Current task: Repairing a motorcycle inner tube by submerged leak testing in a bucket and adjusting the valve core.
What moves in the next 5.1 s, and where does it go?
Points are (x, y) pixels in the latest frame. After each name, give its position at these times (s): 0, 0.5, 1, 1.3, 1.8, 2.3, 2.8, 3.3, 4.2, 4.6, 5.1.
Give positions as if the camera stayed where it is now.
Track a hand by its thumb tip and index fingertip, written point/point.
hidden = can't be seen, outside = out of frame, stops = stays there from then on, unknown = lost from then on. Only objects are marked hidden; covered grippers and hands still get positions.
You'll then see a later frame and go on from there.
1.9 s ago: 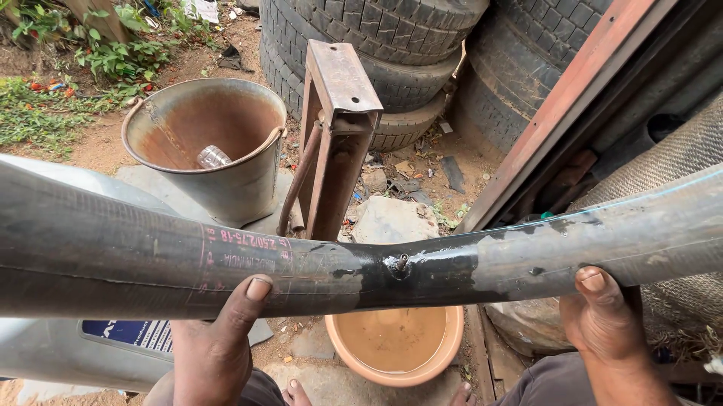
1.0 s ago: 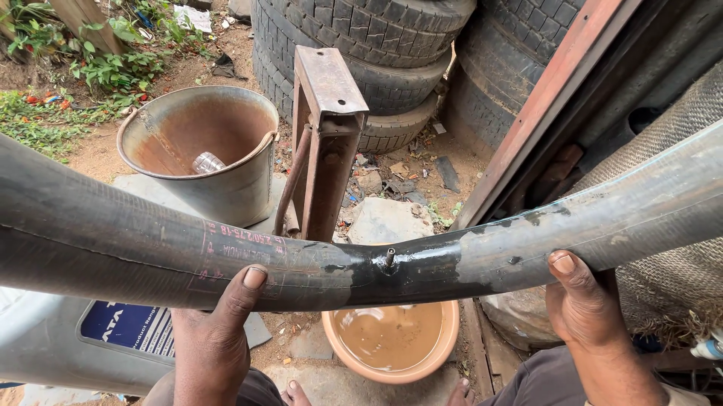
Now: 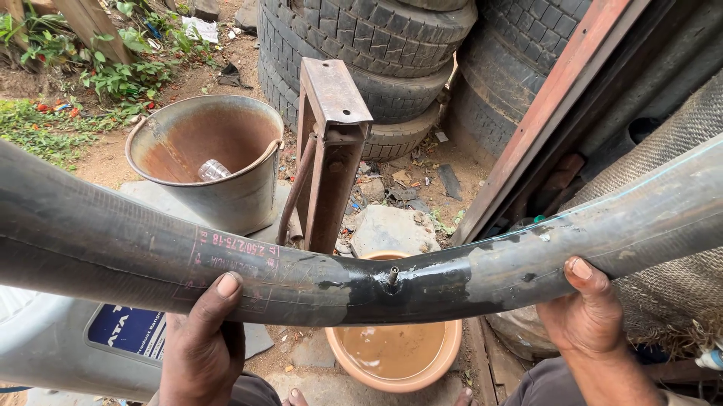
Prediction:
black rubber inner tube: (371, 291) (368, 283) (366, 279) (364, 277) (364, 276) (365, 277) (362, 276) (362, 268) (364, 257) stops
left hand: (226, 284)/(233, 259) (235, 283)/(237, 262) (238, 293)/(233, 264) (239, 297)/(223, 266) (240, 295)/(227, 267) (240, 295)/(223, 266) (237, 297)/(221, 267) (236, 306)/(224, 273) (237, 322)/(212, 249) (233, 330)/(214, 262) (238, 326)/(212, 245)
right hand: (576, 265)/(559, 234) (574, 269)/(558, 234) (569, 269)/(556, 238) (563, 268)/(549, 237) (561, 268)/(545, 235) (557, 269)/(545, 234) (557, 272)/(547, 243) (561, 282)/(547, 249) (580, 299)/(553, 229) (585, 303)/(562, 230) (578, 305)/(561, 218)

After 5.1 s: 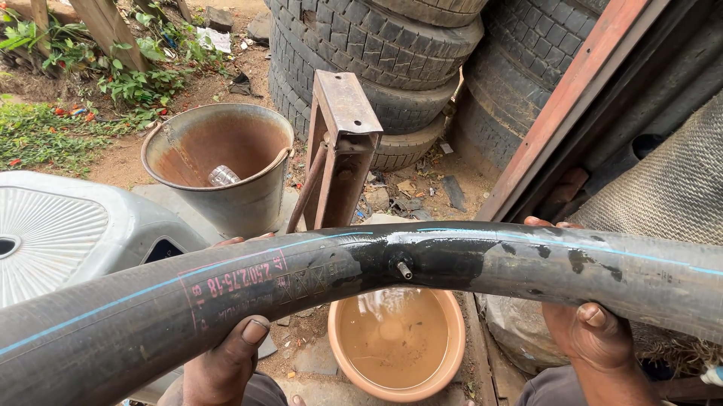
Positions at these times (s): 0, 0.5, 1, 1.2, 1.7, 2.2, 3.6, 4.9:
black rubber inner tube: (377, 257) (378, 258) (378, 259) (377, 259) (377, 259) (378, 259) (377, 259) (375, 281)
left hand: (260, 319)/(234, 245) (260, 319)/(234, 244) (260, 321)/(234, 246) (260, 318)/(233, 247) (260, 319)/(233, 246) (262, 317)/(233, 247) (260, 320)/(233, 248) (258, 278)/(244, 254)
right hand: (582, 308)/(565, 226) (586, 308)/(565, 244) (588, 309)/(565, 244) (587, 310)/(563, 245) (588, 311)/(564, 246) (588, 310)/(564, 243) (588, 310)/(563, 244) (571, 290)/(541, 240)

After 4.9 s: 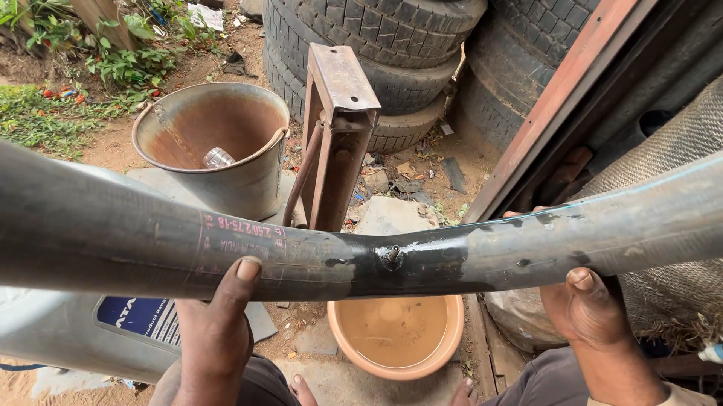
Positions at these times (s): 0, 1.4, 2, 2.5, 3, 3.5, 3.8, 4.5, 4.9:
black rubber inner tube: (371, 266) (370, 272) (369, 270) (376, 272) (420, 333) (401, 295) (391, 276) (391, 269) (399, 271)
left hand: (248, 265)/(234, 240) (253, 256)/(253, 243) (252, 255)/(254, 243) (254, 297)/(247, 278) unknown
right hand: (574, 273)/(543, 222) (567, 263)/(557, 258) (564, 262)/(554, 241) (579, 270)/(559, 247) outside/(705, 185) (679, 278)/(619, 198) (593, 254)/(578, 204) (580, 258)/(561, 206) (590, 259)/(571, 208)

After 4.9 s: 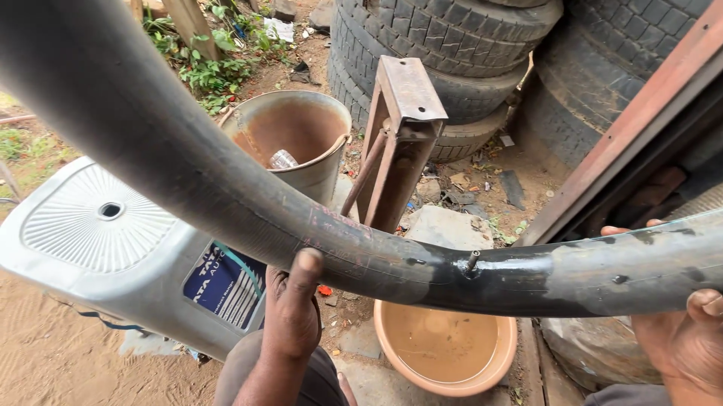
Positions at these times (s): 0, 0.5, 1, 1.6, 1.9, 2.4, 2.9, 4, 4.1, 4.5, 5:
black rubber inner tube: (450, 280) (455, 281) (459, 291) (449, 281) (433, 270) (442, 243) (443, 232) (431, 263) stops
left hand: (311, 256)/(320, 229) (303, 246)/(321, 227) (294, 231)/(287, 215) (288, 244)/(259, 222) (287, 251)/(240, 229) (311, 256)/(280, 227) (316, 255)/(296, 228) (313, 251)/(293, 228) stops
right hand: (669, 290)/(647, 231) (664, 275)/(639, 232) (667, 273)/(652, 224) (653, 271)/(660, 214) (638, 258)/(632, 235) (665, 257)/(655, 236) (673, 269)/(667, 241) (648, 269)/(655, 241) (649, 269)/(654, 242) (646, 269)/(650, 239) (645, 268)/(648, 239)

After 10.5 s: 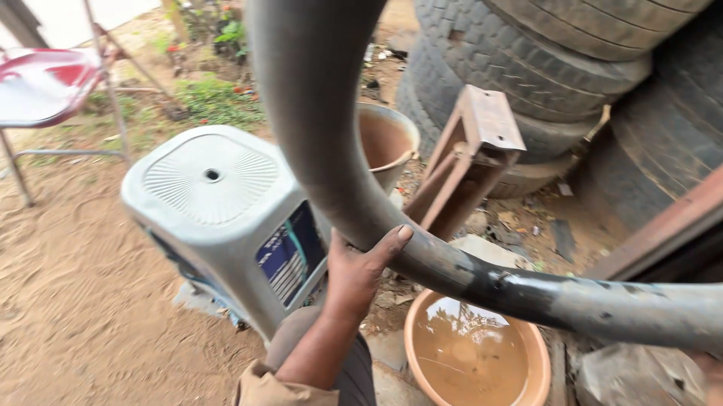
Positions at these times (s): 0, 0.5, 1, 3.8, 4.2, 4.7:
black rubber inner tube: (479, 283) (487, 305) (508, 299) (472, 356) (489, 371) (495, 376)
small metal valve core tool: hidden hidden hidden outside (553, 347) (525, 368)
left hand: (404, 233)/(372, 210) (383, 216)/(358, 198) (351, 201)/(335, 191) (398, 229)/(375, 206) (393, 229)/(370, 194) (402, 230)/(378, 194)

